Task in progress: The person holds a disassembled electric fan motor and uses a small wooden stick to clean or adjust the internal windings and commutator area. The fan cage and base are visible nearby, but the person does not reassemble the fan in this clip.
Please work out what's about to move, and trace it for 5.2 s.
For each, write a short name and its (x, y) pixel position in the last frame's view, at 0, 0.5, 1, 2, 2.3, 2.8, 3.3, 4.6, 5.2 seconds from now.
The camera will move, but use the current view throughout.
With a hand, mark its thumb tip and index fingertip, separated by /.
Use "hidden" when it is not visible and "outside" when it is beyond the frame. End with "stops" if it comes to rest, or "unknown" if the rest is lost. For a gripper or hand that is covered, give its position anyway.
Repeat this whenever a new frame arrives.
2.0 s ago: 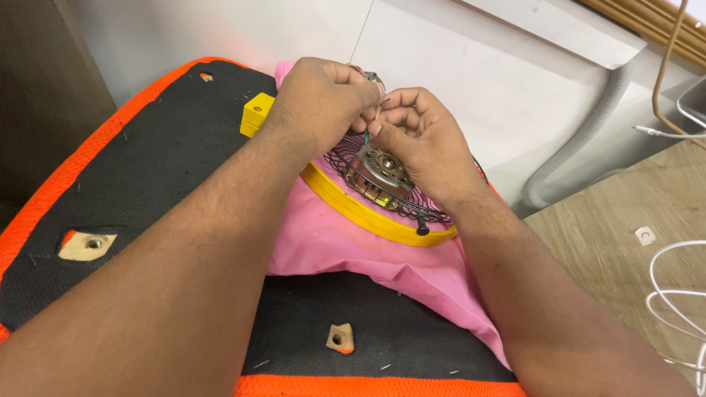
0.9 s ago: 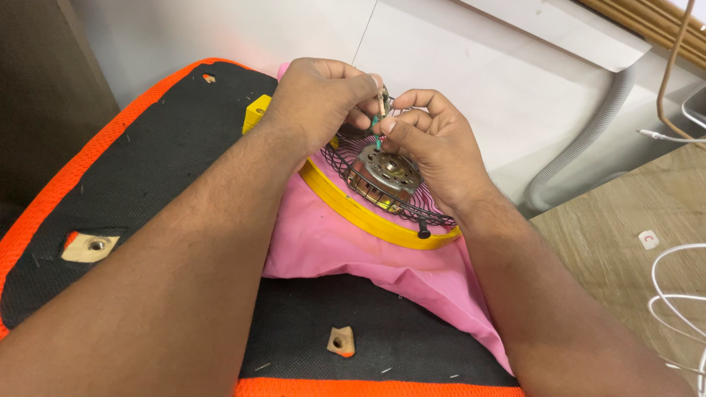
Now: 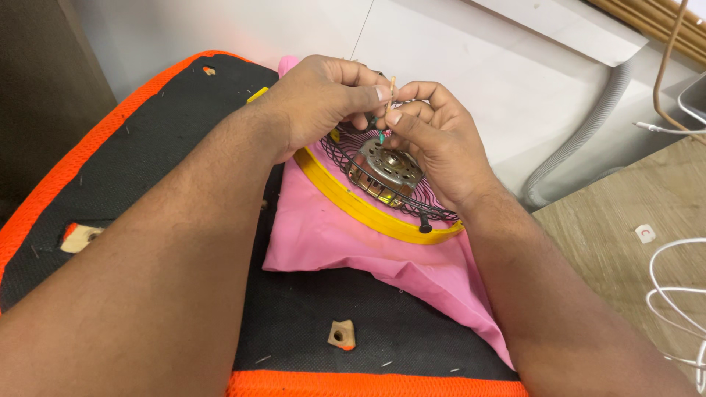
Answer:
small pale wooden stick: (392, 93) (387, 100) (390, 99) (389, 109) (386, 107) (382, 89) (384, 89) (381, 80) (389, 75)
left hand: (389, 94)/(388, 104) (387, 99)/(388, 102) (385, 105)/(375, 106) (382, 116)/(377, 118) (377, 117)/(374, 121) (377, 93)/(379, 93) (382, 95)/(381, 99) (379, 82)/(383, 90) (386, 81)/(386, 82)
right hand: (394, 115)/(398, 97) (392, 116)/(395, 99) (385, 122)/(387, 104) (383, 127)/(389, 108) (384, 129)/(389, 107) (382, 122)/(377, 126) (388, 119)/(383, 120) (390, 116)/(384, 118) (388, 106)/(383, 114)

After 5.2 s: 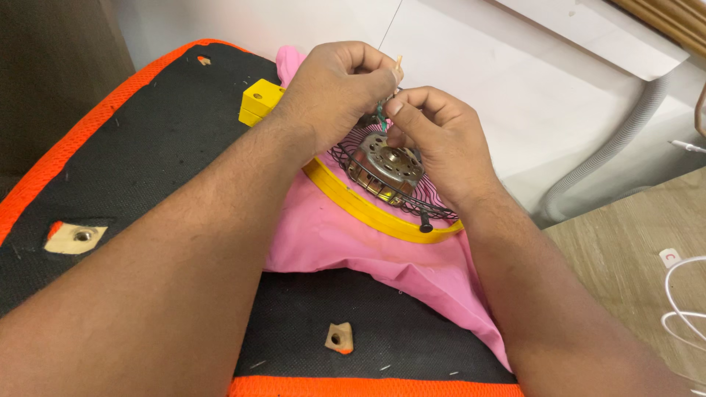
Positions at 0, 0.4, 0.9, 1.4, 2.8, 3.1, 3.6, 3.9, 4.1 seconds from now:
left hand: (393, 79)/(393, 81) (398, 87)/(398, 85) (393, 87)/(397, 86) (395, 87)/(399, 83) (401, 93)/(400, 93) (398, 73)/(399, 79) (394, 72)/(393, 84) (395, 73)/(393, 88) (392, 68)/(392, 83)
right hand: (394, 104)/(388, 113) (401, 100)/(393, 110) (401, 106)/(396, 110) (401, 111)/(398, 114) (396, 116)/(401, 117) stops

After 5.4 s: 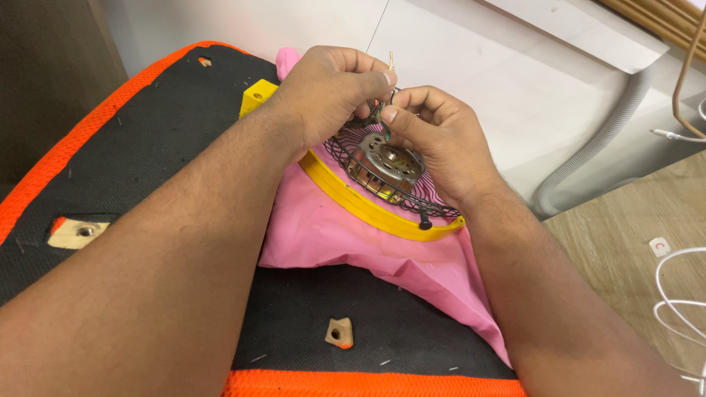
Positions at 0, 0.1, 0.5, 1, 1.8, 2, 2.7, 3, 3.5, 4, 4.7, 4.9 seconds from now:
left hand: (389, 80)/(389, 86) (388, 79)/(390, 88) (390, 88)/(390, 88) (389, 86)/(389, 87) (388, 78)/(389, 92) (387, 87)/(388, 95) (394, 85)/(399, 87) (394, 86)/(399, 88) (398, 87)/(400, 89) (390, 68)/(402, 71) (394, 64)/(400, 76) (394, 66)/(401, 79)
right hand: (388, 112)/(391, 112) (391, 110)/(391, 109) (400, 101)/(396, 110) (403, 98)/(393, 107) (404, 104)/(393, 109) stops

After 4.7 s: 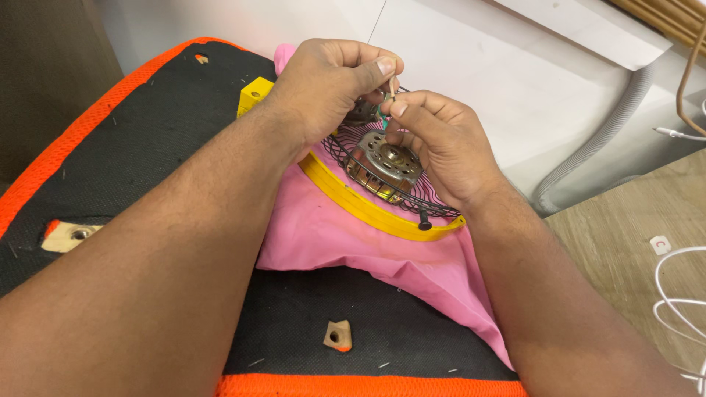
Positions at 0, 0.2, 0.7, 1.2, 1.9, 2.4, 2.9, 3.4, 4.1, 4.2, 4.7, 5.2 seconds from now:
small pale wooden stick: (392, 82) (393, 81) (397, 72) (401, 71) (399, 70) (400, 74) (394, 74) (398, 79) (399, 77) (409, 95) (416, 103) (418, 108)
left hand: (393, 61)/(399, 74) (393, 64)/(400, 77) (397, 66)/(400, 79) (394, 83)/(398, 86) (394, 82)/(395, 86) (393, 88)/(397, 91) (391, 78)/(401, 77) (397, 78)/(405, 84) (402, 90)/(400, 96) (398, 113)/(396, 119) stops
right hand: (401, 104)/(389, 112) (402, 105)/(392, 110) (405, 100)/(390, 107) (405, 100)/(392, 108) (405, 99)/(394, 108) (404, 100)/(394, 110) (402, 101)/(393, 111) (402, 104)/(394, 111) (419, 89)/(408, 93) (426, 83)/(414, 87) (431, 85)/(424, 87) (436, 86)/(430, 94)

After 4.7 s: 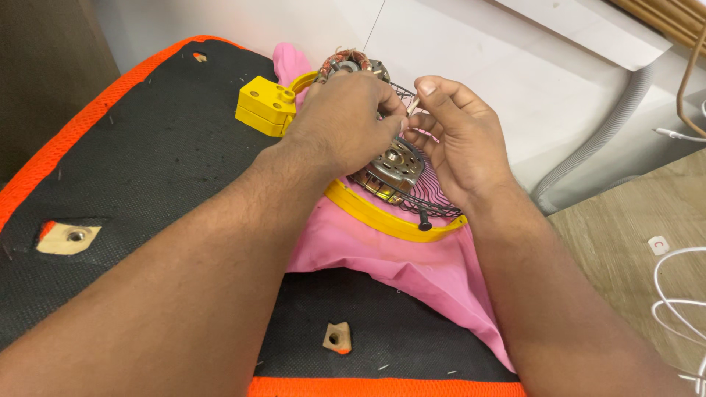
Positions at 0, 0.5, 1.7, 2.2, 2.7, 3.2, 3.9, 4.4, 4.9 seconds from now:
small pale wooden stick: (414, 105) (416, 109) (423, 92) (422, 100) (416, 106) (409, 112) (402, 112) stops
left hand: (397, 123)/(393, 125) (398, 118)/(391, 123) (404, 113)/(393, 106) (399, 122)/(393, 120) (399, 123)/(400, 115) (392, 124)/(392, 128) (390, 128)/(386, 130) (396, 123)/(392, 124) (398, 119)/(384, 121)
right hand: (429, 87)/(422, 89) (434, 88)/(427, 95) (421, 97)/(412, 111) (447, 87)/(425, 88) (439, 91)/(419, 98) (430, 96)/(414, 100) (413, 103)/(411, 111) (420, 101)/(413, 106) (408, 98)/(411, 102)

